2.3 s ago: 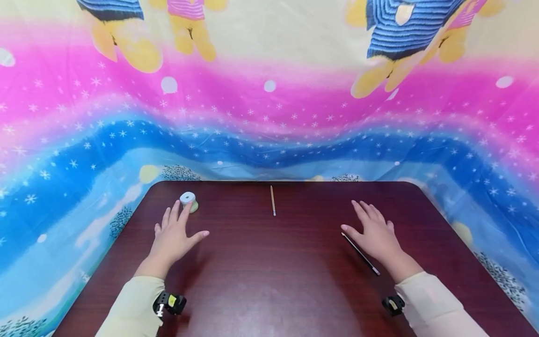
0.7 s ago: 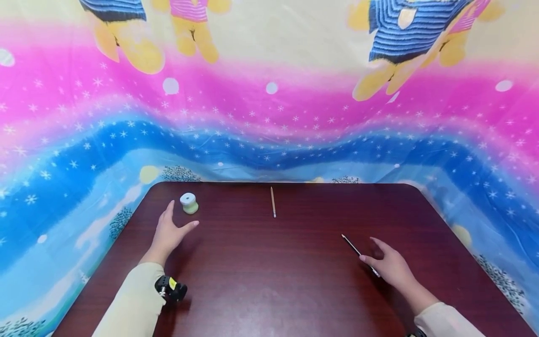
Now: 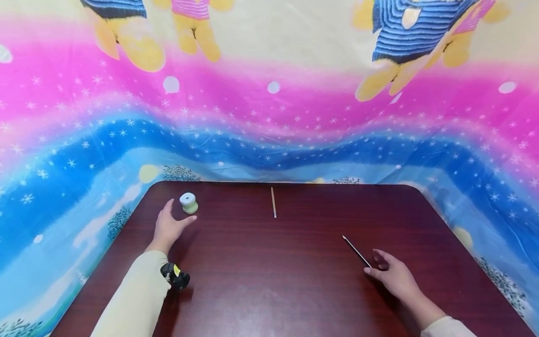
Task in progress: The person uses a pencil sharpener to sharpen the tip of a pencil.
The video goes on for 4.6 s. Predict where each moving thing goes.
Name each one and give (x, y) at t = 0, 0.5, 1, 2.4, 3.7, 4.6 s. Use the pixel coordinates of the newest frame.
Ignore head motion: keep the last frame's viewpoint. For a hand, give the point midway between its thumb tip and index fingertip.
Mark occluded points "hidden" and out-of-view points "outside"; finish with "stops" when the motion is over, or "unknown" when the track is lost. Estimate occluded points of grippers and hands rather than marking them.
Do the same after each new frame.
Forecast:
green and white pencil sharpener: (189, 203) (189, 203) (189, 203) (190, 202) (185, 209) (202, 216)
black and silver striped pencil: (361, 256) (361, 256) (361, 256) (355, 256) (350, 230) (326, 225)
right hand: (373, 260) (377, 267) (376, 270) (372, 273) (365, 246) (343, 239)

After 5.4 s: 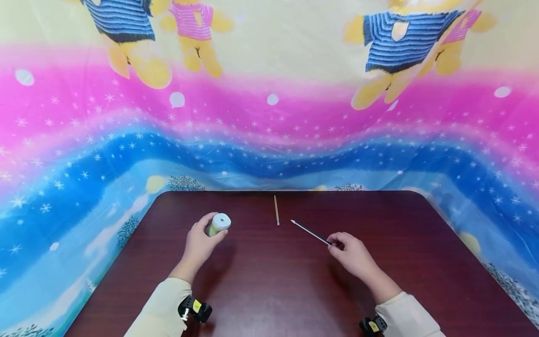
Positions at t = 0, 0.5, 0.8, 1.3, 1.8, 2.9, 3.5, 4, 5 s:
green and white pencil sharpener: (219, 224) (225, 227) (227, 229) (229, 231) (232, 233) (242, 232) (246, 233) (249, 239) (254, 243)
black and silver striped pencil: (313, 235) (310, 235) (308, 235) (306, 233) (300, 234) (293, 230) (284, 231) (280, 235) (282, 235)
left hand: (224, 223) (231, 224) (234, 228) (236, 228) (238, 229) (250, 232) (255, 236) (259, 241) (264, 244)
right hand: (332, 246) (329, 245) (327, 245) (325, 243) (319, 242) (312, 235) (303, 234) (300, 235) (297, 232)

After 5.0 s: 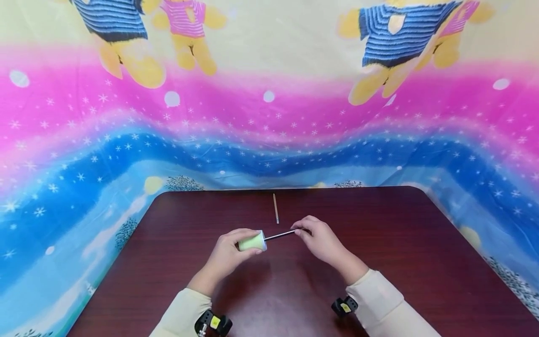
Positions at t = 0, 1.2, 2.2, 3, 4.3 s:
right hand: (296, 231) (298, 235) (299, 241) (293, 239) (296, 250)

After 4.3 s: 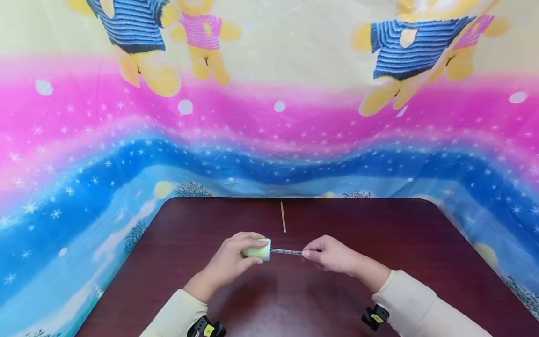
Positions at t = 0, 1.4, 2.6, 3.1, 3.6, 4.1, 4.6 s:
right hand: (304, 259) (300, 251) (296, 256) (295, 258) (294, 257) (299, 264) (296, 247)

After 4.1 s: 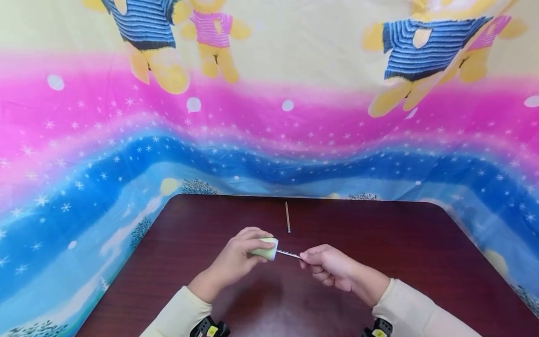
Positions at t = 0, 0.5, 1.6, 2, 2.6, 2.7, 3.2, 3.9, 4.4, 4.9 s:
black and silver striped pencil: (294, 256) (288, 247) (295, 255) (292, 255) (294, 258) (293, 256) (287, 246) (291, 251) (293, 248) (292, 257)
right hand: (304, 265) (302, 248) (307, 264) (303, 255) (305, 267) (302, 264) (303, 249) (305, 261) (304, 247) (306, 259)

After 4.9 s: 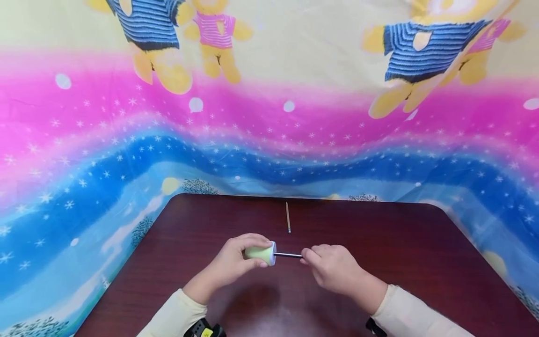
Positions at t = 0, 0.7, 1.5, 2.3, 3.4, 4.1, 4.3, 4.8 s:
right hand: (306, 258) (300, 255) (301, 262) (304, 251) (301, 248) (301, 263) (303, 266) (301, 247)

